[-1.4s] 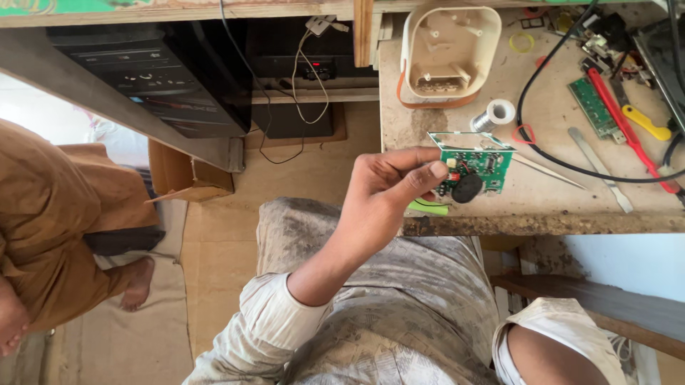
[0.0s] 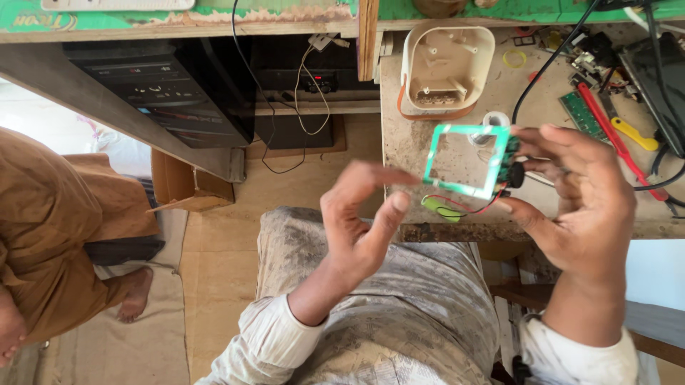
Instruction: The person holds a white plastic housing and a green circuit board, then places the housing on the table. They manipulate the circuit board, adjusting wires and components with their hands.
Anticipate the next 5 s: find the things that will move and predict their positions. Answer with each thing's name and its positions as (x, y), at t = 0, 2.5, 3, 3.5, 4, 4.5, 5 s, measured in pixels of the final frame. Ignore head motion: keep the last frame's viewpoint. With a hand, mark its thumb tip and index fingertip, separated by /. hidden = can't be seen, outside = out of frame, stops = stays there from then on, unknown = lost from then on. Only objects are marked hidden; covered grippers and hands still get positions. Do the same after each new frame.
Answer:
green circuit board with LED frame and speaker: (476, 163) (542, 80) (539, 125) (557, 152) (563, 165) (547, 138) (543, 120)
light green battery: (441, 209) (441, 209) (441, 209) (441, 209) (441, 209) (441, 209) (500, 215)
left hand: (413, 195)/(416, 170) (511, 105)/(512, 62) (523, 173)/(511, 93) (537, 199)/(533, 110) (533, 214)/(541, 123) (530, 187)/(517, 107) (534, 166)/(505, 96)

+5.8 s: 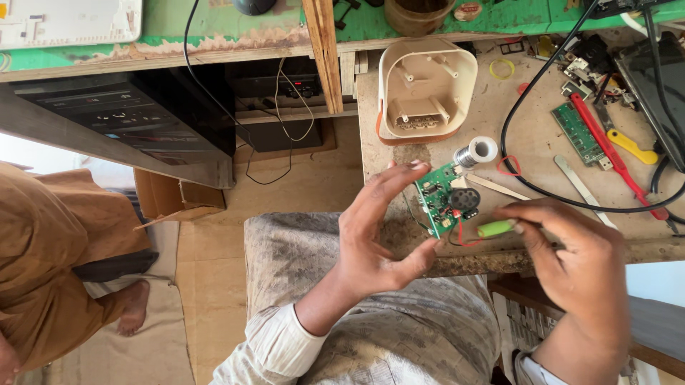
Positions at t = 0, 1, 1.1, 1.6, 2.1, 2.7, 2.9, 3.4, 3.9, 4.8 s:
green circuit board with LED frame and speaker: (444, 199) (462, 205) (461, 206) (459, 210) (453, 214) (457, 211) (467, 238) (458, 233) (449, 224) (444, 221)
left hand: (431, 241)/(416, 173) (445, 246)/(440, 178) (446, 247)/(440, 180) (444, 251)/(435, 188) (444, 256)/(430, 195) (448, 265)/(422, 193) (442, 257)/(428, 185) (450, 244)/(445, 206) (441, 237)/(438, 205) (435, 232)/(432, 197)
right hand: (520, 220)/(509, 205) (477, 221)/(485, 186) (475, 220)/(485, 187) (473, 222)/(482, 194) (470, 212)/(482, 180) (486, 218)/(484, 177) (497, 220)/(480, 186) (494, 207)/(480, 172) (539, 224)/(547, 207) (502, 229)/(510, 205)

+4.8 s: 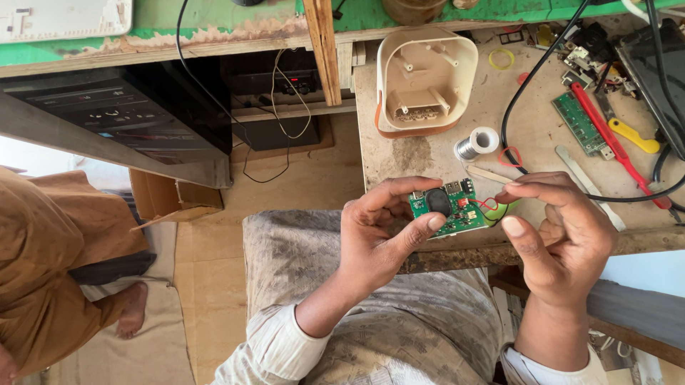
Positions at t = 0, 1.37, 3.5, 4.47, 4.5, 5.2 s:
green circuit board with LED frame and speaker: (447, 210) (454, 219) (494, 230) (485, 237) stops
left hand: (438, 221)/(435, 185) (445, 230)/(441, 196) (484, 258)/(482, 210) (484, 255)/(476, 218) stops
right hand: (508, 216)/(515, 191) (529, 232)/(535, 199) unknown

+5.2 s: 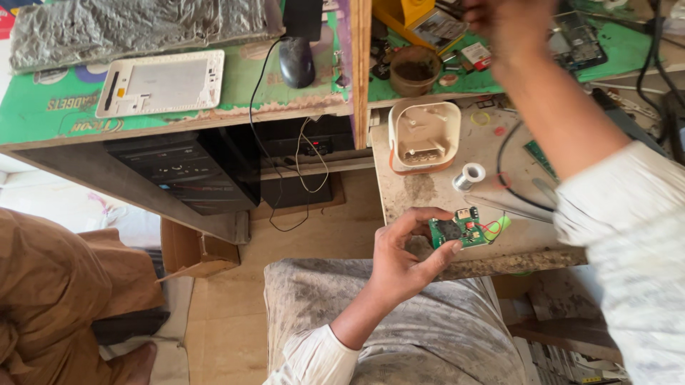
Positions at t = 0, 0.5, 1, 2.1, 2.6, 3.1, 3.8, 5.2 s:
green circuit board with LED frame and speaker: (457, 230) (456, 220) (462, 219) (458, 225) (463, 224) (474, 226) (464, 221) (468, 220)
light green battery: (498, 228) (498, 228) (498, 228) (498, 228) (498, 228) (498, 228) (519, 217) (521, 211)
left hand: (457, 244)/(448, 217) (455, 234)/(445, 208) (463, 234)/(451, 208) (459, 240)/(449, 213) (463, 240)/(455, 213) (469, 240)/(463, 209) (464, 233)/(454, 207) (469, 232)/(457, 205)
right hand: outside outside/(665, 251) (651, 262)/(629, 254) unknown

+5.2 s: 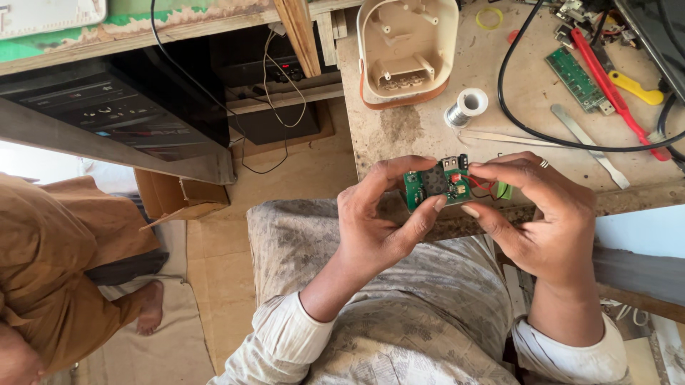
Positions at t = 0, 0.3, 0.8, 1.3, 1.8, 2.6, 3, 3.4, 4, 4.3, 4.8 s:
green circuit board with LED frame and speaker: (438, 183) (436, 184) (437, 185) (439, 182) (442, 185) (446, 177) (443, 179) (447, 177) (449, 170) (443, 151) (467, 129)
light green battery: (503, 189) (503, 189) (503, 189) (503, 189) (503, 189) (503, 189) (503, 189) (503, 189) (508, 166) (510, 175) (510, 175)
left hand: (438, 198)/(424, 162) (440, 201)/(427, 167) (436, 202)/(419, 182) (435, 202)/(423, 155) (430, 204)/(427, 195) (434, 211)/(436, 194) (435, 204)/(430, 172) (445, 189)/(441, 180) (452, 169)/(450, 147) (455, 144)/(448, 105) (478, 113)/(466, 84)
right hand: (463, 200)/(479, 163) (471, 195)/(481, 163) (470, 185)/(481, 156) (473, 179)/(487, 152) (466, 184)/(483, 155) (479, 173)/(498, 148) (480, 174)/(498, 147) (480, 174)/(497, 144) (504, 162)/(527, 132) (525, 165)/(554, 131) (509, 154)/(530, 123)

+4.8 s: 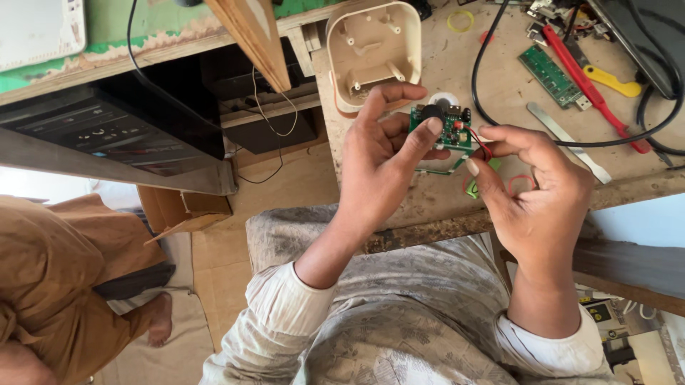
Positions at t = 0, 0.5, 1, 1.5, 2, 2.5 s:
left hand: (434, 121)/(423, 92) (412, 131)/(386, 91) (344, 254)/(341, 249) (308, 302)/(306, 295) (302, 312)/(300, 308) outside
right hand: (471, 158)/(487, 127) (498, 149)/(521, 124) (469, 287)/(469, 255) unknown

